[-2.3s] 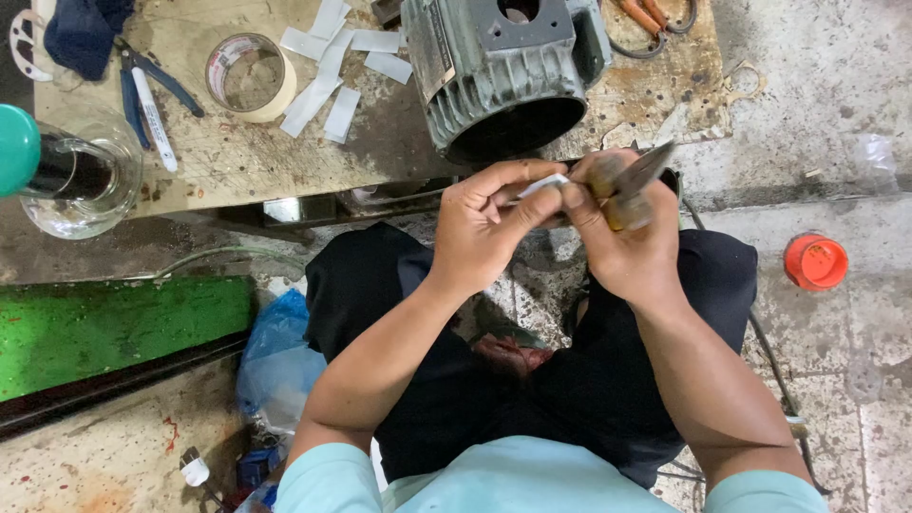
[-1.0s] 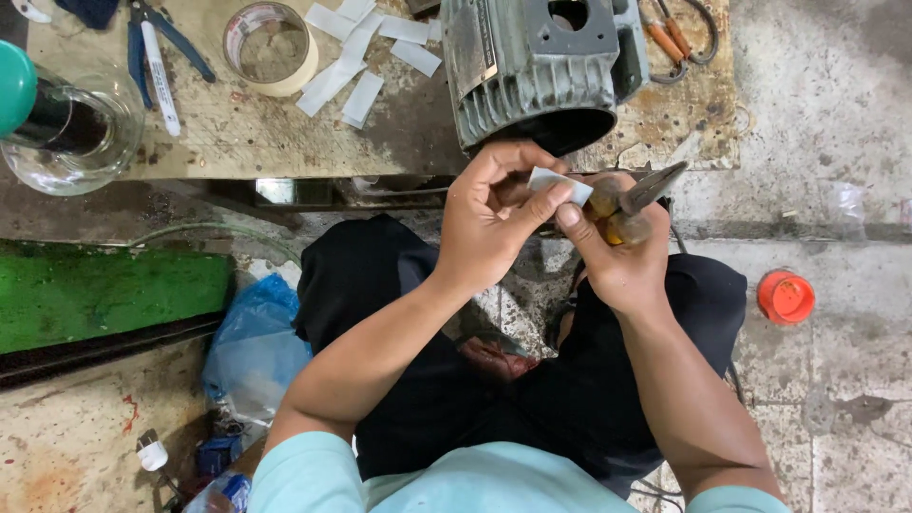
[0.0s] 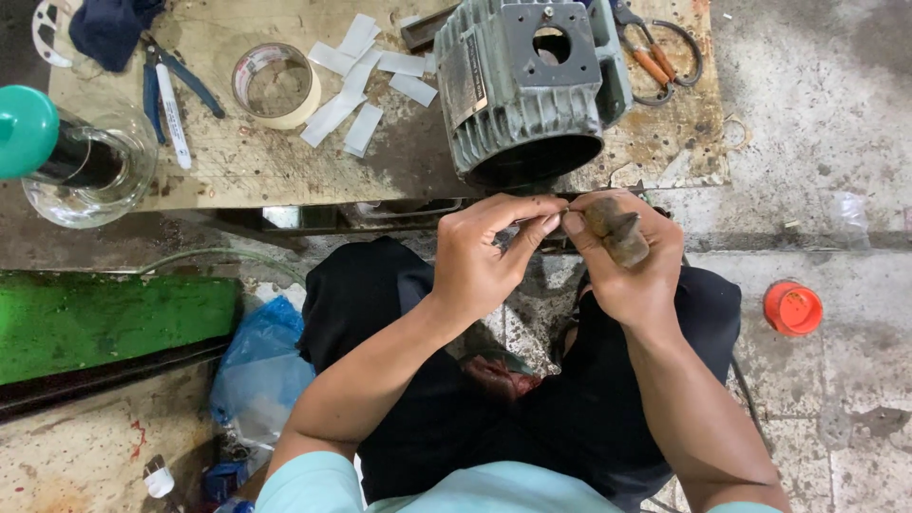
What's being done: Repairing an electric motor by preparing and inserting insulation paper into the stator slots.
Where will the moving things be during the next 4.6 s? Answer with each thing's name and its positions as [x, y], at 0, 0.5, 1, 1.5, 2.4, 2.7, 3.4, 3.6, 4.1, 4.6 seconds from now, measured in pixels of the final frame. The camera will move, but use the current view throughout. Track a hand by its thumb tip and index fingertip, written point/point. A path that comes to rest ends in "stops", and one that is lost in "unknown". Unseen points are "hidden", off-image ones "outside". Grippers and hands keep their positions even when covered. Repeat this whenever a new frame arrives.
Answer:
yellow-handled long-nose pliers: [618, 231] [629, 224] [590, 238] [568, 225] [612, 211] [673, 150] [654, 77] stops
white insulation paper strip: [561, 211] [570, 213] [559, 214] [537, 200] [542, 197] [536, 197] [550, 208] [574, 204] [561, 205] [560, 202]
left hand: [557, 218]/[562, 205] [561, 220]/[575, 204] [548, 210]/[562, 195] [532, 200]/[534, 181] [551, 207]/[533, 166] [537, 206]/[527, 173] [539, 206]/[545, 186] [558, 210]/[568, 192] [555, 203]/[560, 195] [553, 203]/[557, 193]
right hand: [570, 218]/[573, 214] [578, 214]/[584, 214] [562, 214]/[568, 212] [554, 252]/[545, 227] [550, 224]/[559, 209] [629, 167]/[670, 113] [563, 225]/[551, 230] [576, 204]/[582, 190] [564, 199]/[573, 190] [570, 201]/[562, 190]

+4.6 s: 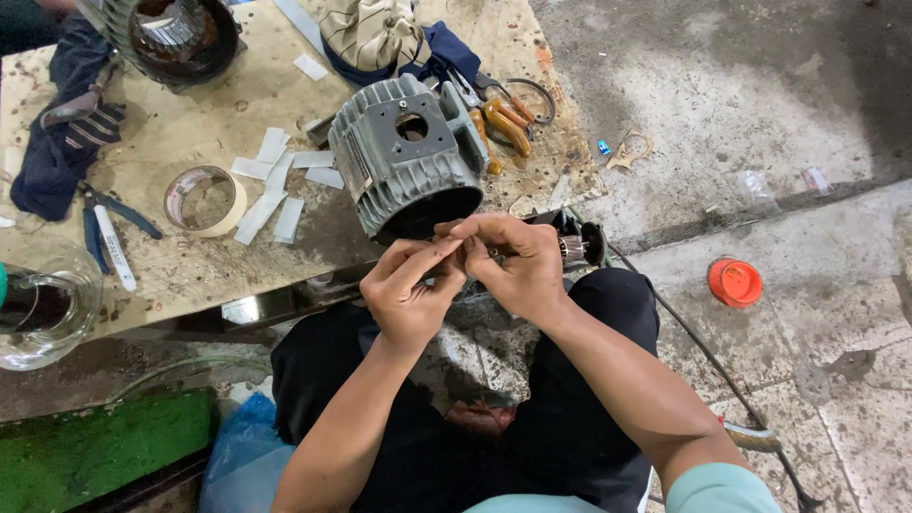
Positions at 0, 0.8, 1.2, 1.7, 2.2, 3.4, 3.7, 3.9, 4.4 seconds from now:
left hand: [456, 245]/[453, 237] [455, 246]/[453, 236] [450, 247]/[446, 234] [449, 251]/[435, 263] [447, 257]/[444, 238] [452, 250]/[462, 250] [440, 257]/[445, 257] [445, 250]/[438, 239] [439, 257]/[433, 234]
right hand: [468, 241]/[454, 234] [469, 240]/[460, 226] [473, 243]/[455, 221] [454, 249]/[454, 219] [460, 247]/[461, 233] [472, 247]/[451, 242] [474, 242]/[452, 239] [457, 231]/[462, 201] [449, 266]/[443, 251]

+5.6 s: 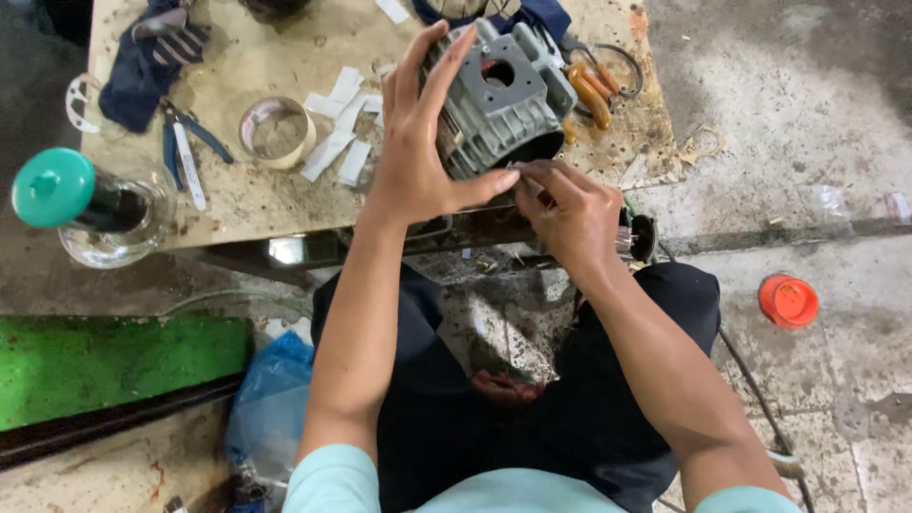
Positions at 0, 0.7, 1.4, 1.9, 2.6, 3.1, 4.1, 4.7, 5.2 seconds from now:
yellow-handled long-nose pliers: [583, 94] [583, 94] [583, 94] [583, 94] [583, 94] [583, 94] [606, 78] [721, 63] [748, 72]
grey finned motor housing: [493, 100] [492, 107] [494, 106] [495, 108] [492, 115] [497, 114] [500, 123] stops
left hand: [521, 172]/[475, 46] [498, 187]/[435, 68] [492, 190]/[444, 64] [479, 186]/[445, 69] [469, 193]/[450, 64] [468, 193]/[450, 65] [389, 148]/[378, 113] [363, 129]/[369, 118] [365, 99]/[365, 84]
right hand: [527, 178]/[523, 169] [525, 165]/[528, 156] [515, 170]/[527, 146] [512, 172]/[526, 150] [505, 193]/[506, 161] [521, 220]/[517, 163] [592, 93]/[614, 53] [728, 84]/[754, 29] [685, 93]/[775, 30]

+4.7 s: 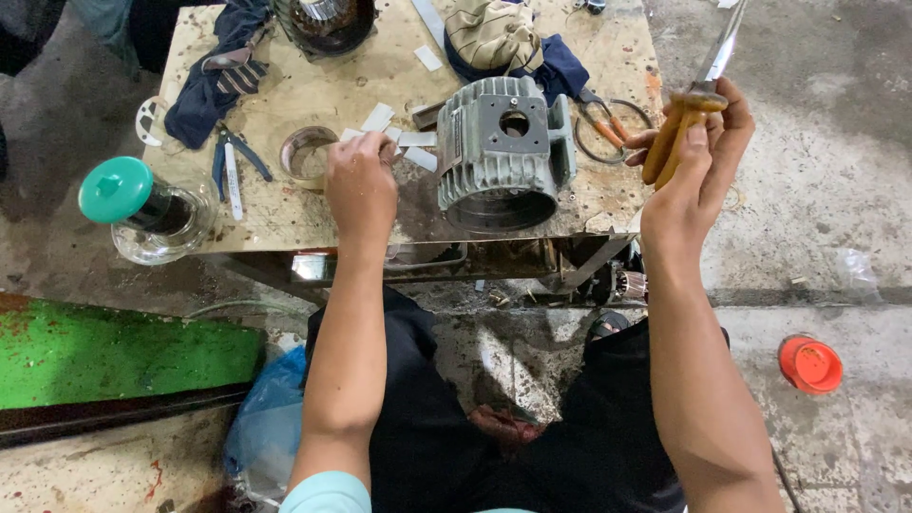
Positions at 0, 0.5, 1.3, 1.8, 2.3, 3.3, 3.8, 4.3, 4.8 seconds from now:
yellow-handled long-nose pliers: [693, 108] [713, 116] [596, 282] [599, 293] [627, 276] [611, 243] [601, 263] [599, 251] [580, 256]
white insulation paper strip: hidden [383, 119] [541, 278] [543, 281] [564, 263] [547, 247] [552, 236] stops
left hand: [380, 152]/[386, 143] [383, 126]/[384, 113] [551, 287]/[548, 244] [564, 288]/[558, 246] [565, 272]/[543, 258] [530, 239]/[539, 232] [539, 241]/[545, 230] stops
right hand: [700, 127]/[722, 81] [661, 133]/[735, 82] [551, 305]/[563, 268] [558, 302]/[564, 273] [571, 261]/[585, 278] [558, 250]/[560, 253] [557, 233]/[569, 257] [558, 234]/[563, 244] [548, 236]/[551, 235]

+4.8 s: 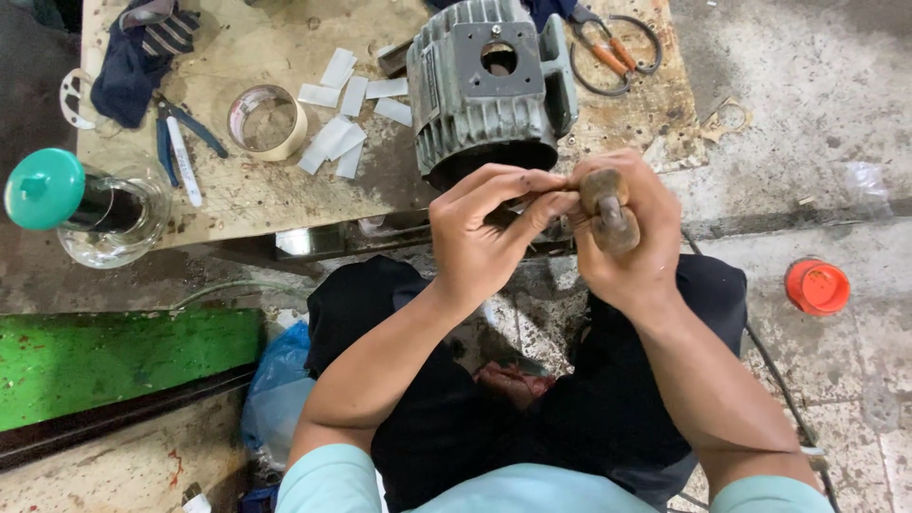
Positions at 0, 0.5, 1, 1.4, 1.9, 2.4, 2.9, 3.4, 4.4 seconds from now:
yellow-handled long-nose pliers: [608, 211] [625, 210] [612, 216] [619, 190] [565, 209] [565, 199] [630, 195] [649, 195] [631, 198]
white insulation paper strip: [569, 190] [556, 193] [569, 187] [554, 185] [519, 179] [520, 168] [542, 189] [565, 207] [573, 184]
left hand: [566, 196]/[559, 180] [551, 186]/[553, 182] [568, 194]/[566, 186] [550, 194]/[553, 179] [525, 185]/[520, 159] [521, 177]/[517, 149] [553, 193]/[548, 169] [548, 201]/[556, 187] [559, 201]/[565, 182]
right hand: [568, 187]/[572, 187] [547, 205]/[566, 199] [578, 186]/[577, 182] [553, 192]/[563, 190] [543, 237]/[535, 223] [542, 212]/[547, 203] [556, 198]/[576, 206] [584, 203]/[580, 202] [585, 180]/[585, 189]

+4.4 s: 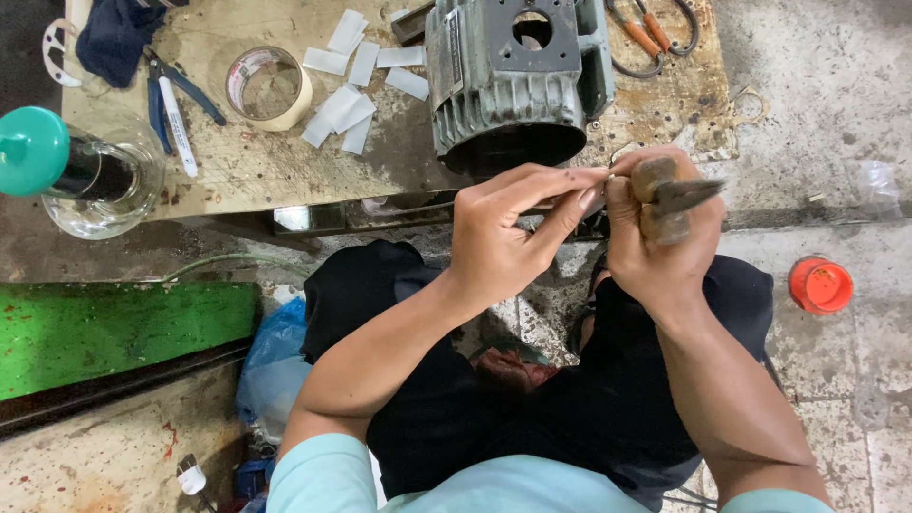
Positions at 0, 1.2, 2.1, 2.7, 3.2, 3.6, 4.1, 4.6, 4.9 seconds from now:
yellow-handled long-nose pliers: [665, 198] [641, 200] [596, 200] [593, 189] [634, 160] [624, 79] [619, 91] stops
white insulation paper strip: [604, 180] [590, 179] [559, 175] [550, 165] [545, 154] [557, 166] [597, 180] [585, 172] [591, 181]
left hand: [588, 197]/[599, 177] [579, 176]/[583, 165] [561, 176]/[559, 153] [549, 169]/[552, 146] [538, 161]/[540, 134] [547, 178]/[562, 138] [587, 198]/[586, 159] [578, 194]/[581, 169] [574, 195]/[588, 174]
right hand: [616, 175]/[615, 185] [591, 181]/[592, 182] [566, 228]/[555, 211] [582, 207]/[588, 192] [594, 173]/[616, 115] [598, 105]/[612, 61] [592, 180]/[602, 163] [588, 182]/[599, 166] [598, 182]/[600, 170]

